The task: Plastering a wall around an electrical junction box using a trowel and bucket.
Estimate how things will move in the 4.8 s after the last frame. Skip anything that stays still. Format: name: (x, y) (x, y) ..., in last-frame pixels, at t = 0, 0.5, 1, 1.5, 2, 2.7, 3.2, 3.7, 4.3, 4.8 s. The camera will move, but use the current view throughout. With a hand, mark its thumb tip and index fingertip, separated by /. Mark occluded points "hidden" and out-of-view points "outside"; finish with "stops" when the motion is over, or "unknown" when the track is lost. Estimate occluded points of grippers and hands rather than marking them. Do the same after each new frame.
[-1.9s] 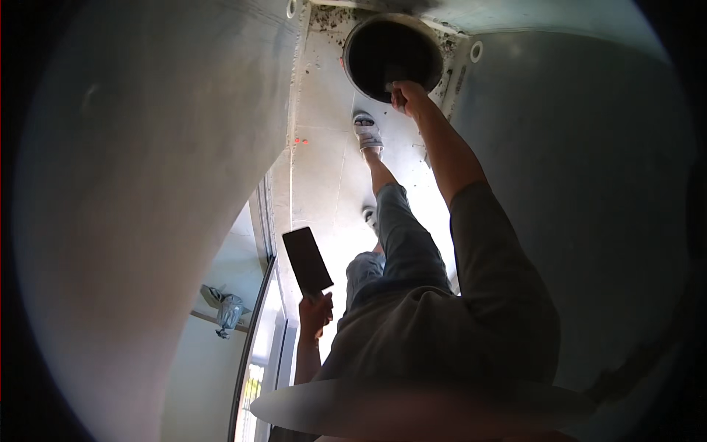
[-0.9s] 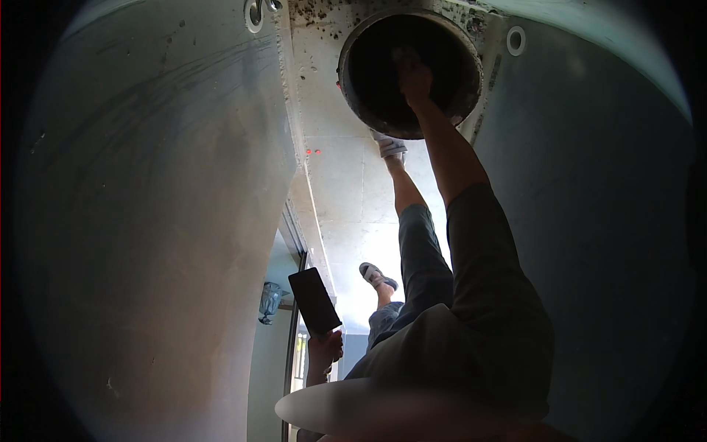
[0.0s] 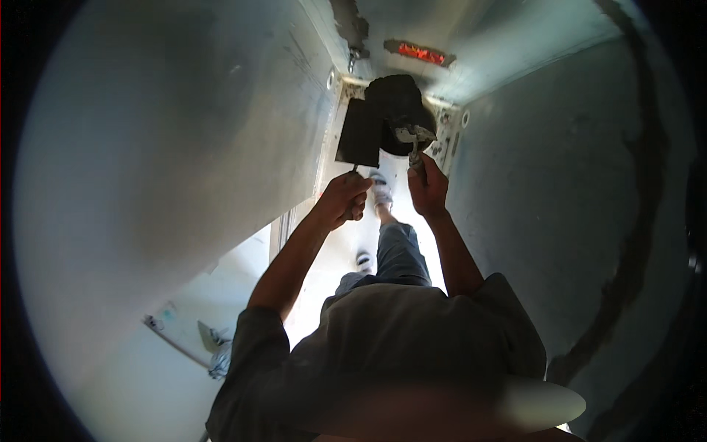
wide rectangular steel trowel: (359, 137) (328, 344) (363, 406) (472, 428) (504, 416) (471, 374) (438, 337) (452, 337) (451, 332) (443, 321)
long narrow steel trowel: (407, 119) (386, 268) (460, 389) (494, 414) (522, 411) outside hidden hidden hidden hidden
left hand: (368, 182)/(356, 193) (351, 354)/(339, 354) (387, 400)/(380, 393) (479, 411)/(475, 413) (496, 418)/(488, 416) (463, 386)/(456, 385) (436, 356)/(430, 356) (442, 358)/(436, 357) (439, 353)/(434, 352) (432, 344)/(430, 343)
right hand: (407, 173)/(413, 158) (391, 300)/(399, 304) (449, 391)/(460, 396) (490, 414)/(498, 420) (503, 414)/(510, 418) outside unknown

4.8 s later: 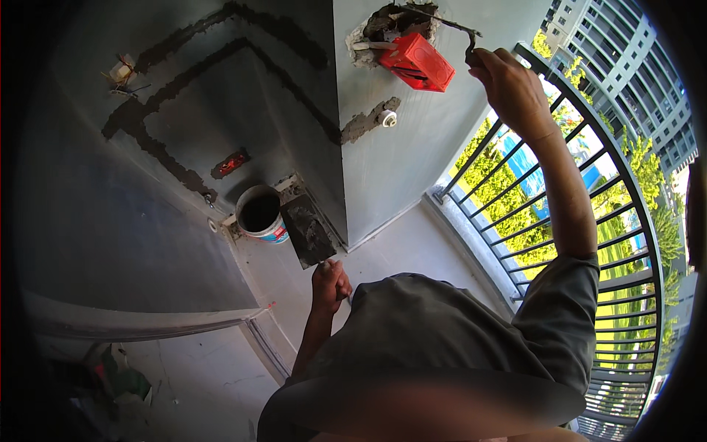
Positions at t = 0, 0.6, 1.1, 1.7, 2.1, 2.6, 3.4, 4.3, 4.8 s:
wide rectangular steel trowel: (309, 235) (325, 237) (330, 251) (327, 211) (310, 178) (370, 182) (323, 243) (338, 234) (357, 249)
long narrow steel trowel: (445, 22) (427, 13) (429, 8) (491, 49) (417, 201) (435, 171) (433, 24) (467, 39) (461, 152)
left hand: (338, 263)/(336, 264) (355, 266)/(352, 270) (368, 275)/(365, 281) (376, 239)/(371, 249) (375, 199)/(369, 202) (381, 210)/(375, 206) (352, 266)/(347, 264) (361, 263)/(359, 266) (393, 274)/(391, 290)
right hand: (475, 68)/(477, 62) (488, 35)/(489, 39) (485, 38)/(480, 35) (518, 105)/(519, 85) (458, 219)/(462, 204) (461, 202)/(471, 190) (473, 57)/(469, 53) (509, 70)/(509, 90) (507, 187)/(485, 187)

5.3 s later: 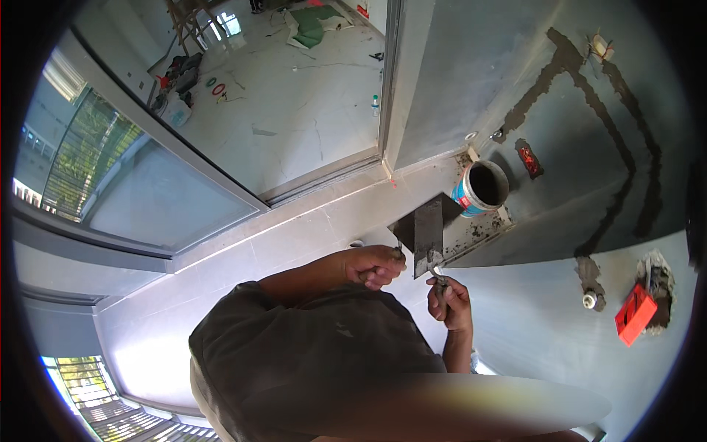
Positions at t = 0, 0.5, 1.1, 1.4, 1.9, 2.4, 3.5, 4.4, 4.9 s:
wide rectangular steel trowel: (415, 229) (385, 131) (428, 139) (426, 138) (408, 150) (432, 142) (525, 114) (536, 113) (525, 112)
long narrow steel trowel: (429, 238) (488, 194) (486, 189) (482, 188) (477, 187) (471, 186) (532, 139) (552, 133) (538, 200)
left hand: (404, 263)/(390, 267) (374, 162)/(368, 166) (436, 154)/(430, 154) (444, 149)/(438, 150) (426, 159)/(420, 159) (446, 153)/(440, 153) (516, 133)/(505, 128) (518, 137)/(509, 130) (510, 145)/(502, 140)
right hand: (450, 287)/(431, 282) (490, 222)/(479, 225) (486, 198)/(484, 200) (475, 202)/(474, 205) (463, 201)/(463, 202) (476, 196)/(475, 200) (508, 156)/(517, 157) (555, 166)/(540, 160) (502, 230)/(506, 229)

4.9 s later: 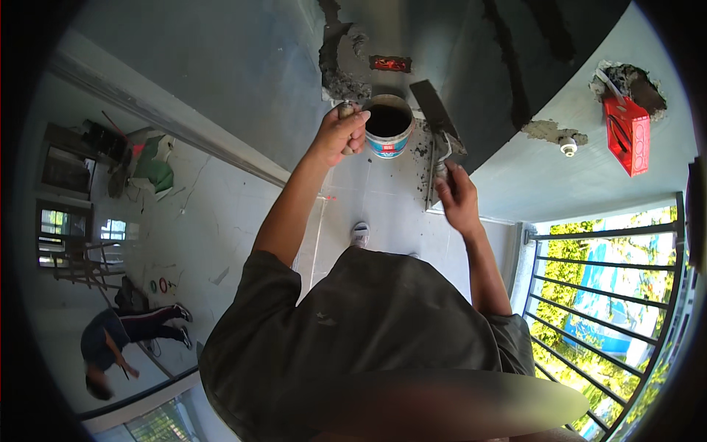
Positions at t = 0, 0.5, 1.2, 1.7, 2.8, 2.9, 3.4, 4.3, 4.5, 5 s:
wide rectangular steel trowel: (346, 72) (365, 56) (444, 130) (449, 152) (449, 115) (450, 115) (450, 116) (431, 115) (431, 108) (366, 99)
long narrow steel trowel: (439, 119) (421, 125) (480, 175) (589, 194) (577, 98) (579, 100) (590, 128) (535, 175) (513, 200) (399, 186)
left hand: (368, 114)/(358, 118) (395, 105)/(393, 115) (439, 186)/(429, 185) (441, 202)/(427, 205) (421, 154)/(415, 151) (422, 154)/(415, 150) (424, 157)/(416, 153) (413, 162)/(402, 158) (420, 164)/(405, 164) (387, 161)/(384, 142)
right hand: (440, 178)/(442, 171) (434, 179)/(442, 167) (453, 221)/(470, 216) (547, 259)/(570, 249) (535, 171)/(579, 157) (535, 175)/(576, 157) (544, 210)/(588, 193) (484, 235)/(497, 216) (481, 253)/(466, 251) (407, 246)/(408, 253)

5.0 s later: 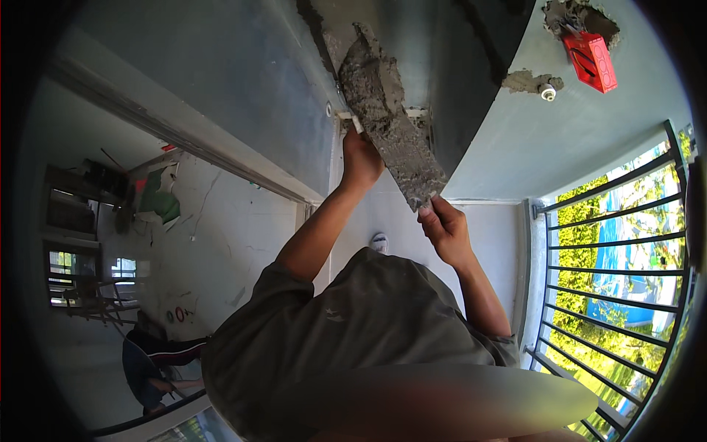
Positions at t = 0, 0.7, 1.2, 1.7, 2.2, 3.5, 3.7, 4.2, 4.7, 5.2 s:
wide rectangular steel trowel: (362, 83) (415, 100) (442, 110) (414, 138) (436, 129) (428, 136) (424, 137) (421, 141) (413, 143) (415, 152)
long narrow steel trowel: (404, 152) (448, 145) (627, 116) (606, 26) (608, 17) (622, 43) (622, 42) (611, 39) (630, 50) (627, 56)
left hand: (390, 135)/(383, 119) (431, 160)/(424, 165) (452, 161)/(448, 167) (435, 182)/(433, 187) (447, 180)/(440, 184) (435, 184)/(433, 183) (434, 183)/(430, 182) (432, 187)/(432, 186) (428, 188)/(426, 191) (434, 193)/(431, 197)
right hand: (422, 207)/(423, 217) (452, 195)/(459, 192) (633, 183)/(617, 184) (641, 67)/(631, 65) (638, 57)/(639, 66) (636, 90)/(630, 82) (640, 86)/(633, 77) (632, 82)/(624, 78) (649, 102)/(642, 90) (647, 110)/(638, 97)

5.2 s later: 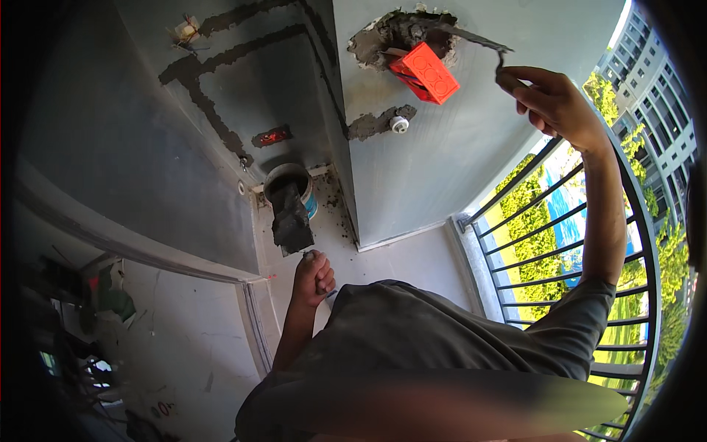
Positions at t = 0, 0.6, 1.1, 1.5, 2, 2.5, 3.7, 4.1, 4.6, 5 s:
wide rectangular steel trowel: (292, 223) (274, 211) (278, 176) (266, 182) (280, 193) (286, 203) hidden hidden hidden hidden
long narrow steel trowel: (475, 38) (577, 99) (291, 98) (283, 166) (303, 183) (301, 199) hidden hidden hidden hidden
red plastic junction box: (423, 74) (423, 74) (423, 74) (423, 74) (423, 74) (423, 74) (423, 74) (424, 71) (425, 40) (424, 37)
left hand: (320, 255)/(318, 260) (294, 229)/(290, 238) (292, 191)/(286, 197) (272, 195)/(268, 198) (282, 206)/(278, 208) (282, 217)/(285, 223) (285, 174)/(286, 175) (359, 101)/(356, 99) (387, 51)/(379, 41) (402, 61)/(395, 19)
right hand: (515, 87)/(504, 77) (558, 169)/(552, 133) (302, 150)/(311, 134) (287, 185)/(293, 186) (306, 194)/(314, 197) (309, 217)/(310, 212) (450, 212)/(448, 214) (418, 101)/(437, 101) (441, 45)/(453, 57) (433, 42)/(445, 54)

